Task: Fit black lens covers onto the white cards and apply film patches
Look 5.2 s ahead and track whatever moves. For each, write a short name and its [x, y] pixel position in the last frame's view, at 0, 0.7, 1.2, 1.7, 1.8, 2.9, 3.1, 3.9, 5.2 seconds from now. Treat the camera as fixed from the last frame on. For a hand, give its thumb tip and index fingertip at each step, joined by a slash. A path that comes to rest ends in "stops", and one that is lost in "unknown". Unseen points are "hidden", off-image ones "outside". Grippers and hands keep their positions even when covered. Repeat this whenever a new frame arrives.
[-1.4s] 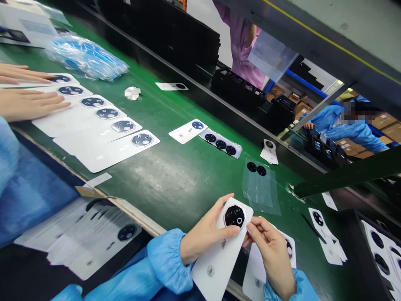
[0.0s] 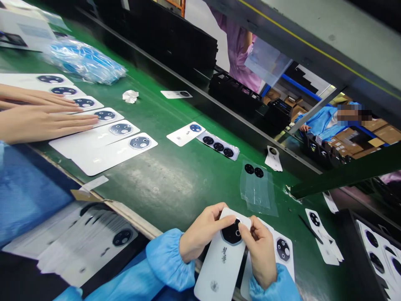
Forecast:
white phone back card: [222, 258] [225, 250] [234, 212] [242, 146] [238, 132] [257, 140] stops
white phone back card: [249, 272] [249, 272] [249, 272] [249, 272] [249, 272] [278, 271] [279, 270] [262, 248] [252, 244]
black round lens cover: [232, 231] [241, 217] [242, 181] [248, 135] [243, 124] [263, 137] stops
black round lens cover: [259, 172] [259, 172] [259, 172] [259, 172] [259, 172] [260, 172] [260, 171] [260, 172] [283, 210]
left hand: [241, 217]/[229, 223] [246, 231]/[240, 216] [230, 184]/[228, 185] [237, 149]/[235, 148] [240, 132]/[237, 131] [263, 266]/[273, 228] [265, 268]/[277, 226] [251, 231]/[245, 209] [246, 228]/[245, 204]
right hand: [238, 223]/[248, 237] [246, 209]/[250, 226] [234, 221]/[232, 231] [265, 214]/[256, 208] [279, 233]/[268, 228] [261, 177]/[261, 173] [257, 169]/[257, 165] [258, 172]/[258, 168] [283, 219]/[279, 204]

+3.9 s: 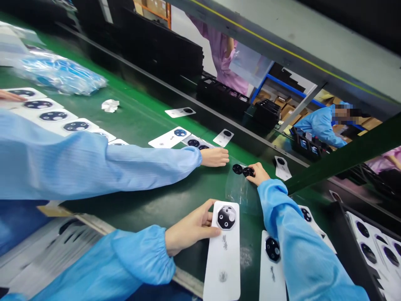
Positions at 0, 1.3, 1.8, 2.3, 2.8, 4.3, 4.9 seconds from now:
black round lens cover: [248, 172] [264, 209] [263, 239] [261, 239] [260, 240] [234, 228] [233, 227]
right hand: [246, 173]/[247, 168] [265, 218]/[263, 203] [264, 250]/[263, 231] [263, 250]/[262, 232] [262, 250]/[261, 232] [239, 241]/[237, 223] [238, 240]/[236, 222]

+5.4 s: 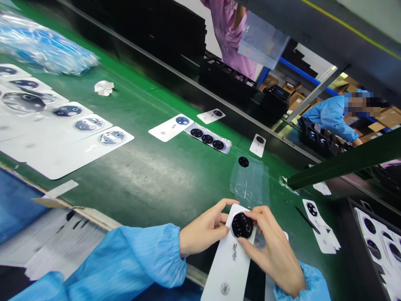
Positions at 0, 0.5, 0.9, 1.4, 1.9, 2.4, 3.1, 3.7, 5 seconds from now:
white phone back card: [230, 259] [230, 258] [227, 257] [226, 255] [227, 255] [227, 256] [224, 257] [232, 268] [229, 259]
black round lens cover: [242, 226] [242, 226] [241, 225] [239, 222] [239, 221] [239, 222] [237, 223] [241, 235] [243, 226]
left hand: [238, 232]/[240, 208] [239, 227]/[240, 207] [236, 215]/[239, 204] [234, 212]/[235, 202] [235, 211]/[234, 201] [232, 210]/[234, 203] [244, 235]/[236, 203] [244, 222]/[240, 218] [247, 237]/[241, 223]
right hand: [246, 237]/[245, 219] [245, 237]/[244, 220] [241, 230]/[242, 214] [249, 237]/[253, 217] [250, 243]/[254, 220] [252, 233]/[246, 223] [250, 235]/[244, 233] [252, 229]/[255, 245] [248, 233]/[243, 227]

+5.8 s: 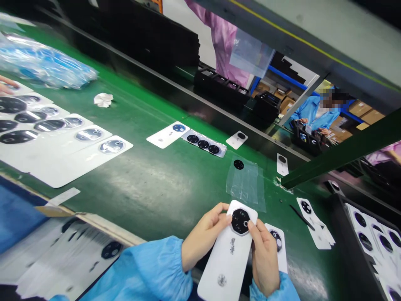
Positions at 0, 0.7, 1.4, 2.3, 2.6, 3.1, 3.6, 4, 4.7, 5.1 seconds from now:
white phone back card: [229, 253] [196, 114] stops
white phone back card: [279, 253] [279, 253] [280, 268] [219, 233] [210, 232] [209, 235] [210, 236] [210, 239] [230, 249] [236, 250]
black round lens cover: [241, 221] [201, 107] [203, 112] stops
black round lens cover: [239, 165] [239, 165] [239, 165] [239, 164] [240, 164] [240, 165] [243, 165] [248, 167] [266, 218] [254, 227]
left hand: [237, 218]/[234, 217] [199, 109]/[197, 109] [217, 119]/[209, 110] [222, 222]/[217, 198] [216, 225]/[214, 199] [217, 226]/[215, 201] [217, 227]/[217, 202] [219, 227]/[218, 199] [234, 239]/[231, 203] [239, 227]/[237, 206]
right hand: [251, 222]/[246, 224] [280, 233]/[274, 227] [279, 252]/[276, 225] [239, 169]/[240, 164] [238, 162]/[239, 160] [239, 165]/[241, 162] [239, 170]/[243, 163] [246, 174]/[250, 165] [266, 228]/[266, 212] [255, 237]/[255, 219]

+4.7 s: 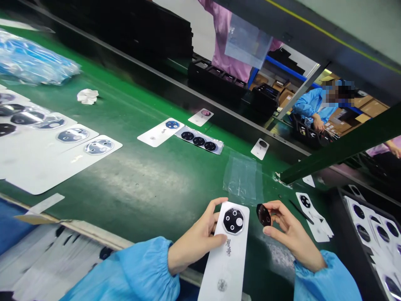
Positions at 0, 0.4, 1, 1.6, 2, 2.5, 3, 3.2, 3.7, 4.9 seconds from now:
white phone back card: [226, 253] [231, 256] [230, 258] [230, 257] [230, 257] [229, 257] [228, 261] stops
black round lens cover: [264, 216] [252, 226] [239, 225] [238, 224] [238, 224] [238, 224] [236, 227] stops
left hand: [231, 240]/[227, 201] [236, 228]/[234, 205] [236, 228]/[234, 205] [236, 228]/[234, 205] [235, 228]/[234, 206] [235, 226]/[232, 205] [237, 218]/[232, 212] [232, 216]/[232, 212] [226, 215]/[231, 210] [227, 215]/[232, 209]
right hand: [264, 227]/[264, 209] [253, 236]/[253, 218] [243, 236]/[238, 218] [244, 235]/[239, 218] [244, 235]/[239, 218] [244, 236]/[239, 218] [243, 239]/[236, 221] [244, 241]/[236, 222] [246, 238]/[239, 220] [246, 240]/[239, 223]

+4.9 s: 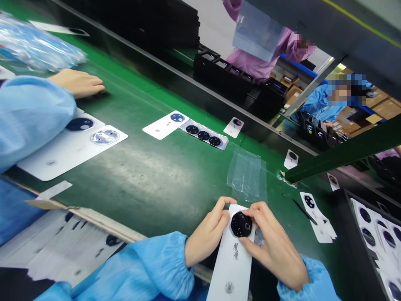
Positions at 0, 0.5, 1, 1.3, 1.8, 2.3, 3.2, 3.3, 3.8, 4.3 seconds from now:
white phone back card: [233, 258] [233, 257] [233, 258] [230, 258] [225, 255] [225, 253] [223, 254] [222, 254] [222, 252] [226, 256]
black round lens cover: [241, 224] [241, 224] [241, 224] [240, 225] [237, 221] [235, 219] [237, 220] [237, 220] [237, 220] [241, 227]
left hand: [230, 211]/[236, 206] [230, 210]/[235, 205] [232, 211]/[236, 206] [236, 215]/[236, 206] [231, 209]/[231, 200] [230, 208]/[230, 199] [240, 217]/[235, 200] [244, 230]/[236, 199] [242, 231]/[235, 197] [243, 235]/[239, 205]
right hand: [249, 237]/[242, 220] [249, 237]/[243, 220] [250, 237]/[242, 222] [247, 236]/[240, 221] [242, 233]/[241, 213] [248, 232]/[247, 215] [252, 227]/[247, 220] [252, 227]/[247, 220] [252, 228]/[248, 224] [252, 221]/[252, 234]

